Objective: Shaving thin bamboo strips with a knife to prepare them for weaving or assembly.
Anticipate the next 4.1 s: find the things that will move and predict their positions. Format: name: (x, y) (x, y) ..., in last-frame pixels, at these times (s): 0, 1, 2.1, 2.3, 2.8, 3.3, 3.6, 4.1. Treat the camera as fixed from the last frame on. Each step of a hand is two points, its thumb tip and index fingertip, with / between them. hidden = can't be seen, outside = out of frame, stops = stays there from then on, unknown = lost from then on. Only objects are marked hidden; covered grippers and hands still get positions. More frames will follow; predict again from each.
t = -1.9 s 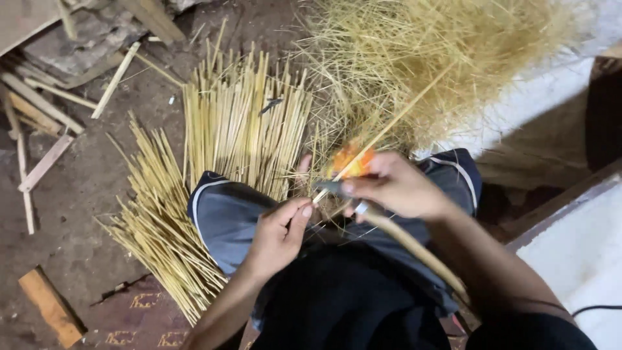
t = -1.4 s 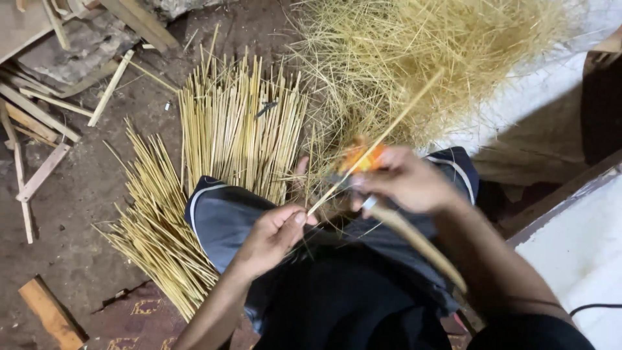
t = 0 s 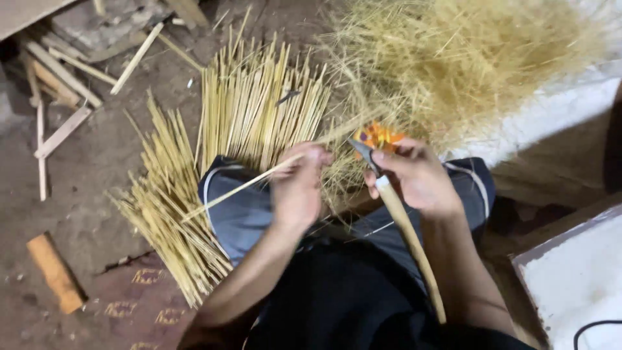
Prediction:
knife with long curved wooden handle: (402, 220) (476, 193) (386, 231) (406, 222) (439, 202) (444, 196) (433, 201) (399, 223)
thin bamboo strip: (277, 169) (346, 147) (392, 136) (386, 134) (319, 166) (316, 168) (325, 166) (278, 158)
left hand: (319, 152)/(319, 147) (280, 193)/(285, 189) (309, 185)/(311, 181) (307, 182)/(312, 173) (299, 185)/(308, 179) (291, 187)/(297, 179) (286, 192)/(287, 188) (319, 152)/(323, 141)
right hand: (375, 153)/(371, 149) (479, 105)/(475, 105) (340, 174)/(342, 175) (367, 157)/(360, 146) (421, 123)/(419, 113) (439, 104)/(434, 96) (403, 121)/(402, 122) (373, 154)/(374, 162)

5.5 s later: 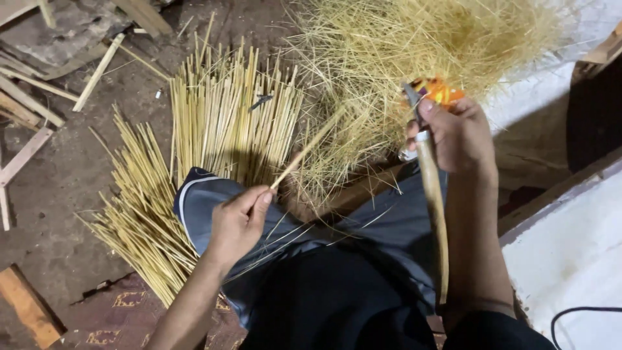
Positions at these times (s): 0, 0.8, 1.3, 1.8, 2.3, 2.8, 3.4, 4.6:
knife with long curved wooden handle: (432, 190) (240, 222) (233, 217) (346, 186) (375, 203) (381, 210) (385, 216) (403, 246)
thin bamboo strip: (292, 166) (169, 266) hidden hidden hidden hidden hidden hidden
thin bamboo strip: hidden hidden hidden hidden hidden hidden (290, 94) (387, 147)
left hand: (266, 197)/(272, 192) (162, 251)/(162, 251) (167, 251)/(160, 248) (264, 139)/(262, 142) (250, 161)/(250, 163) (295, 154)/(290, 149) (280, 147)/(283, 149) (306, 208)/(315, 208)
right hand: (424, 98)/(423, 102) (152, 202)/(157, 200) (158, 201)/(164, 195) (308, 131)/(308, 135) (347, 138)/(344, 146) (355, 139)/(351, 146) (355, 145)/(356, 157) (357, 187)/(351, 180)

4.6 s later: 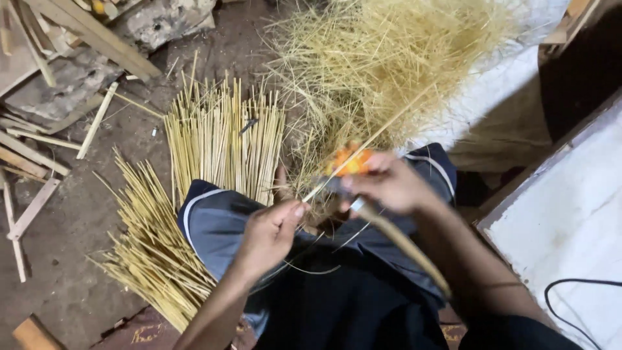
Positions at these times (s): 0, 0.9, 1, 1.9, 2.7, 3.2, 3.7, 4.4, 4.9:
knife with long curved wooden handle: (395, 234) (394, 231) (392, 228) (391, 224) (455, 175) (424, 188) (377, 223) (370, 238) (389, 212)
thin bamboo strip: (367, 143) (380, 127) (378, 127) (378, 127) (339, 149) (346, 154) (242, 196) (362, 133) (341, 145)
left hand: (299, 211)/(309, 210) (309, 201)/(320, 201) (308, 202)/(320, 201) (292, 203)/(300, 194) (253, 215)/(260, 208) (266, 224)/(276, 224) (284, 162)/(286, 153) (289, 208)/(295, 209) (269, 210)/(273, 207)
right hand: (343, 183)/(337, 177) (342, 177)/(336, 174) (346, 180)/(334, 173) (341, 173)/(332, 172) (443, 83)/(440, 91) (393, 129)/(387, 125) (336, 163)/(330, 160) (321, 185)/(313, 179) (361, 149)/(347, 132)

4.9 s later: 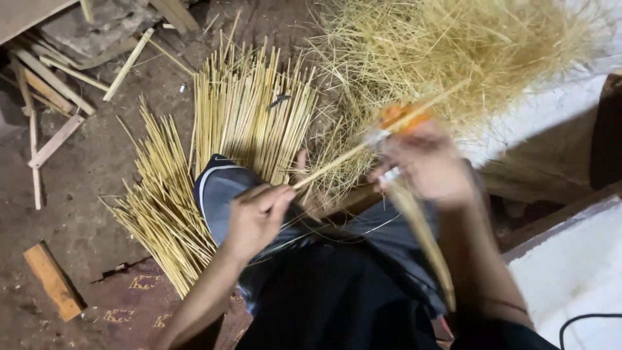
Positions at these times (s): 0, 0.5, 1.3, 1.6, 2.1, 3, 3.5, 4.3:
knife with long curved wooden handle: (416, 220) (447, 195) (441, 195) (434, 200) (426, 210) (397, 230) (456, 195) (430, 192)
thin bamboo strip: (374, 139) (334, 152) (369, 144) (157, 145) (323, 158) (390, 136) (336, 148) (311, 171)
left hand: (286, 194)/(290, 191) (270, 194)/(272, 192) (280, 196)/(283, 189) (223, 176)/(222, 163) (293, 182)/(295, 167) (301, 189)/(304, 185) (265, 195)/(266, 190) (276, 195)/(279, 192)
right hand: (397, 148)/(386, 127) (446, 109)/(441, 117) (424, 121)/(421, 118) (422, 118)/(427, 122) (406, 132)/(401, 125) (372, 168)/(368, 153) (449, 112)/(457, 111) (418, 104)/(413, 101)

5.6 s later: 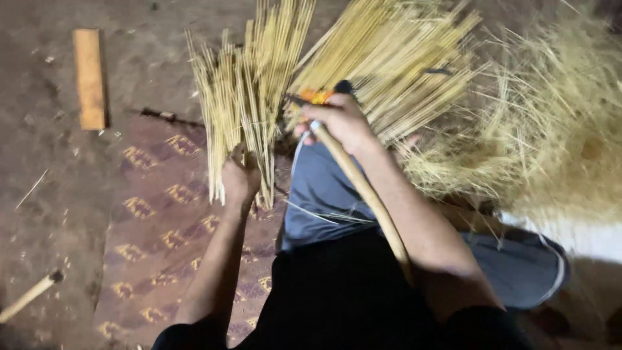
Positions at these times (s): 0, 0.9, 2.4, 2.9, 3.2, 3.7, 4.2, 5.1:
knife with long curved wooden handle: (363, 188) (473, 245) (512, 327) (523, 338) (615, 329) (595, 326) (551, 326) outside
thin bamboo strip: hidden hidden (593, 228) (613, 237) (513, 221) (541, 236) (568, 230) (499, 221)
left hand: (252, 153)/(246, 144) (410, 91)/(410, 90) (447, 237)/(457, 236) (460, 242)/(471, 244) (410, 235)/(418, 238) (418, 238)/(426, 243) (424, 240)/(429, 250) (411, 234)/(419, 240)
right hand: (305, 106)/(306, 108) (498, 166)/(486, 167) (513, 250)/(512, 235) (532, 249)/(529, 231) outside (618, 244)/outside (558, 251)/(547, 236) outside

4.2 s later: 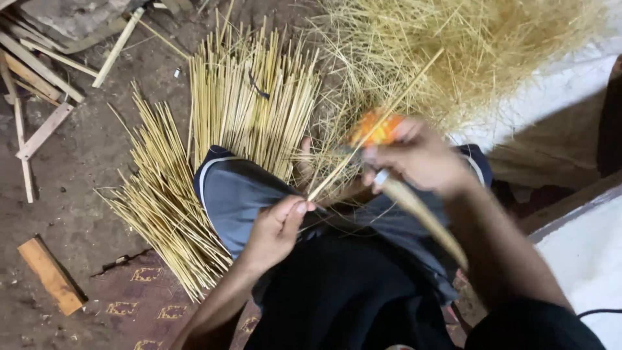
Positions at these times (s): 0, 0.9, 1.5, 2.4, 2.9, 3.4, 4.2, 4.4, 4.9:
knife with long curved wooden handle: (410, 204) (452, 186) (445, 193) (406, 196) (399, 231) (451, 194) (439, 186) (476, 168) (464, 164)
thin bamboo strip: (374, 128) (348, 153) (340, 163) (318, 160) (403, 116) (340, 150) (364, 135) (327, 138) (334, 140)
left hand: (300, 207)/(312, 211) (295, 209)/(305, 208) (287, 206)/(292, 197) (332, 187)/(335, 170) (317, 187)/(321, 182) (289, 189)/(294, 185) (282, 190)/(287, 185) (275, 188)/(277, 184) (274, 192)/(276, 188)
right hand: (371, 149)/(362, 143) (439, 105)/(418, 88) (430, 103)/(419, 108) (379, 124)/(379, 124) (352, 163)/(347, 157) (429, 117)/(426, 101) (407, 117)/(408, 111) (468, 80)/(460, 77) (449, 77)/(454, 83)

